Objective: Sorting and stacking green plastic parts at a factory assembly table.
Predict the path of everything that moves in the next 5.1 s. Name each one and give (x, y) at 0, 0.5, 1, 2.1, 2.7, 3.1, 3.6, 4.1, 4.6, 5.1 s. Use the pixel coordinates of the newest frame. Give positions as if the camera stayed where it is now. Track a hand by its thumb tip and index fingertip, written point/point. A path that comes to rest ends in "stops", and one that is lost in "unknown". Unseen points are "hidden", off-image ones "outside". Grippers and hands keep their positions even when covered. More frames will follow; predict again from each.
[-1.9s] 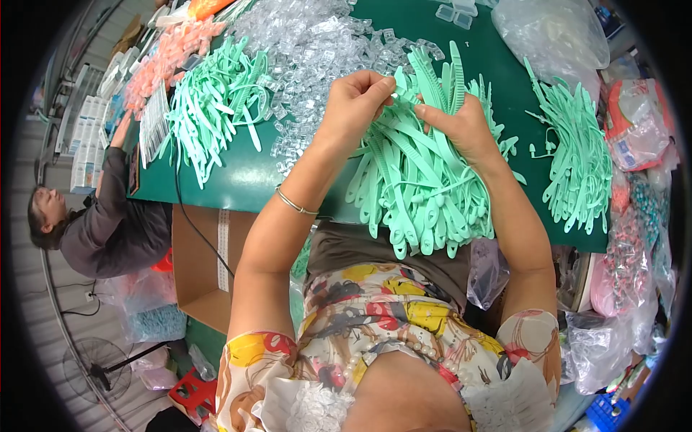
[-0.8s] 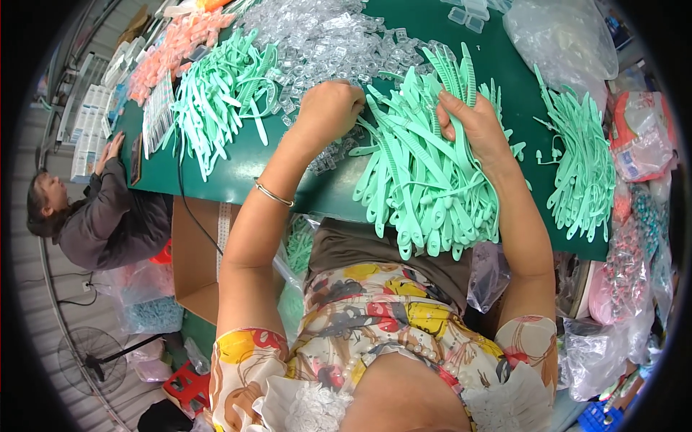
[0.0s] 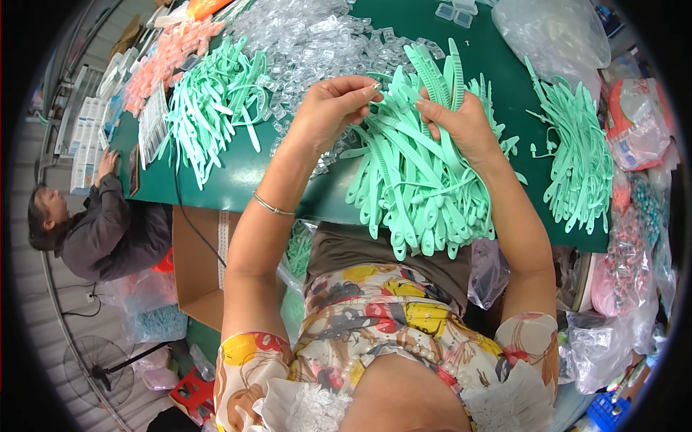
clear plastic buckle: (376, 89) (405, 98) (419, 102) hidden hidden hidden hidden hidden hidden hidden
clear plastic buckle: hidden hidden hidden hidden hidden (334, 99) (346, 96) (352, 84) (385, 79) (395, 84)
left hand: (371, 87)/(377, 86) (394, 90)/(405, 91) (417, 98)/(412, 114) (341, 101)/(343, 94) (346, 106)/(347, 100) (345, 103)/(343, 95) (339, 102)/(342, 94) (346, 94)/(345, 76) (385, 87)/(376, 54) (390, 87)/(394, 64)
right hand: (421, 102)/(420, 99) (419, 109)/(420, 105) (411, 114)/(416, 100) (433, 85)/(425, 87) (429, 90)/(425, 100) (428, 92)/(424, 100) (425, 92)/(420, 98) (422, 97)/(421, 105) (427, 96)/(422, 106) (429, 95)/(423, 105)

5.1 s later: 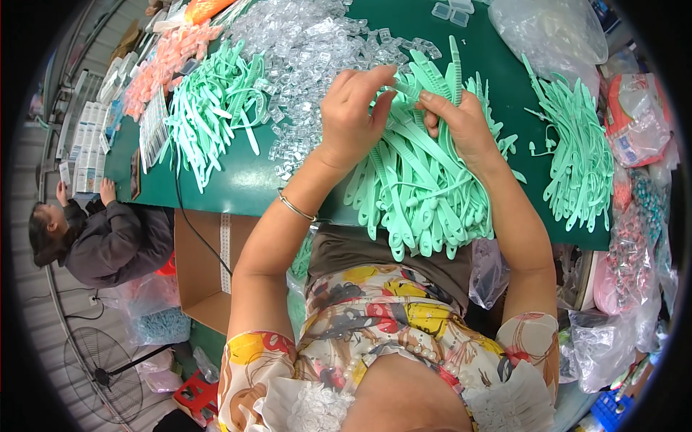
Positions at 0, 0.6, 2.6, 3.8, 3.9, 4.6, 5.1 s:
left hand: (386, 88)/(389, 65) (397, 88)/(381, 94) (382, 82)/(385, 76) (391, 80)/(395, 92) (392, 76)/(394, 89) (332, 111)/(335, 104) (335, 113)/(332, 106)
right hand: (425, 95)/(420, 106) (416, 101)/(407, 92) (416, 101)/(424, 107) (416, 105)/(421, 99) (415, 102)/(415, 102) (433, 84)/(427, 91) (430, 87)/(423, 90)

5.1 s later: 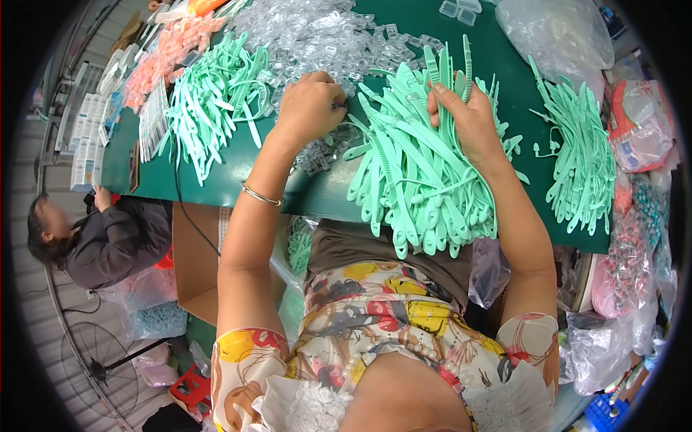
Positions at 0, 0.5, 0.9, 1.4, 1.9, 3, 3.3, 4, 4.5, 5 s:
clear plastic buckle: (336, 105) (363, 84) (397, 76) (402, 70) (421, 96) hidden hidden hidden hidden hidden
clear plastic buckle: hidden hidden hidden hidden hidden hidden (350, 120) (390, 77) (411, 81) (414, 91)
left hand: (339, 107)/(336, 101) (359, 92)/(356, 84) (396, 81)/(393, 69) (395, 66)/(398, 74) (419, 92)/(411, 104) (339, 123)/(344, 115) (345, 126)/(347, 120) (389, 82)/(386, 70) (397, 84)/(406, 76) (409, 84)/(406, 98)
right hand: (438, 84)/(430, 88) (432, 87)/(427, 90) (431, 92)/(431, 96) (430, 88)/(428, 89) (415, 107)/(418, 96) (437, 81)/(426, 77) (433, 84)/(424, 80) (430, 95)/(433, 93) (431, 92)/(437, 102) (420, 100)/(418, 93)

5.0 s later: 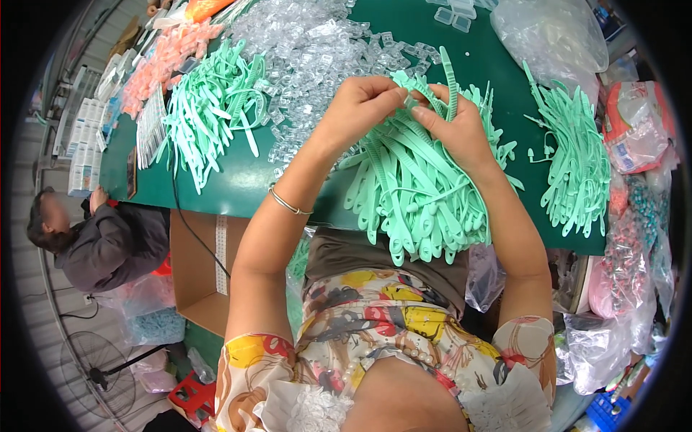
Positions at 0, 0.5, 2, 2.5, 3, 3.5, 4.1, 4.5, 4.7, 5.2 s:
clear plastic buckle: hidden hidden hidden hidden (385, 87) (388, 83) (407, 96) hidden hidden hidden
left hand: (405, 93)/(403, 106) (401, 95)/(397, 105) (346, 137)/(351, 134) (343, 138)/(347, 131) (384, 93)/(378, 84) (388, 88)/(383, 78) (399, 89)/(395, 98) (400, 86)/(403, 99) (393, 84)/(394, 96) (333, 151)/(338, 144)
right hand: (416, 109)/(414, 101) (419, 107)/(420, 100) (431, 95)/(423, 93) (431, 97)/(427, 95) (427, 100)/(429, 101) (423, 102)/(425, 103) (415, 105)/(418, 88) (414, 113)/(420, 102) (419, 107)/(419, 99) (434, 92)/(425, 89)

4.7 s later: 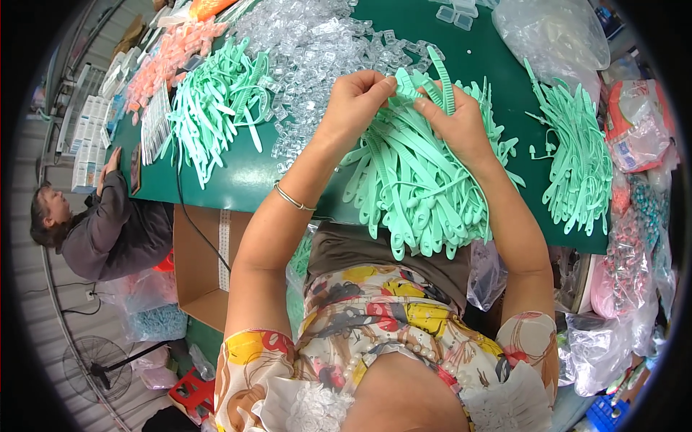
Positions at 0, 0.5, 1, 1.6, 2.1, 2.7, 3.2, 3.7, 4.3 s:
bunch of green plastic straps: (438, 99) (439, 97) (436, 99) (435, 102) (433, 104) (433, 105) (432, 108) (426, 109) (430, 104)
clear plastic buckle: hidden hidden hidden hidden (372, 97) (393, 103) (411, 111) hidden hidden
left hand: (394, 80)/(395, 93) (335, 146)/(340, 139) (339, 138)/(340, 135) (340, 134)/(342, 126) (364, 97)/(367, 96) (382, 99)/(389, 97) (404, 106)/(402, 112) (389, 95)/(388, 103) (330, 157)/(334, 144)
right hand: (419, 103)/(420, 95) (434, 88)/(425, 86) (428, 92)/(422, 89) (419, 96)/(420, 96) (413, 108)/(417, 102) (410, 114)/(413, 109) (406, 117)/(413, 102) (417, 104)/(414, 98) (434, 98)/(415, 83)

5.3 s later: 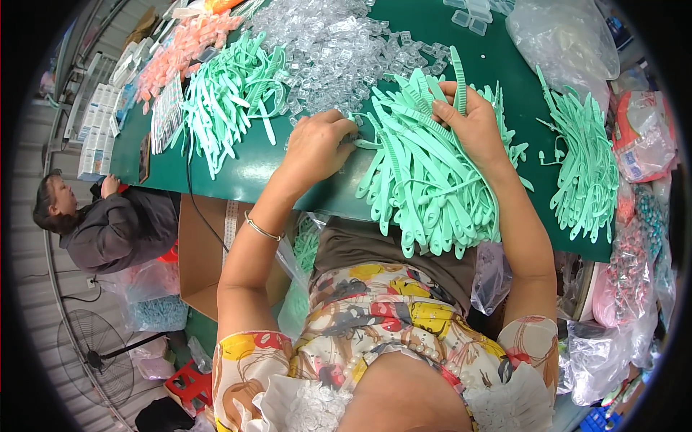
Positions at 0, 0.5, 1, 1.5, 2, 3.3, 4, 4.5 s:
clear plastic buckle: (348, 138) (354, 118) (408, 98) (422, 101) (423, 98) hidden hidden hidden
left hand: (347, 143)/(351, 131) (347, 127)/(351, 112) (403, 106)/(407, 89) (409, 107)/(420, 93) (415, 89)/(416, 96) (359, 133)/(361, 124) (348, 137)/(353, 129) (352, 139)/(347, 131)

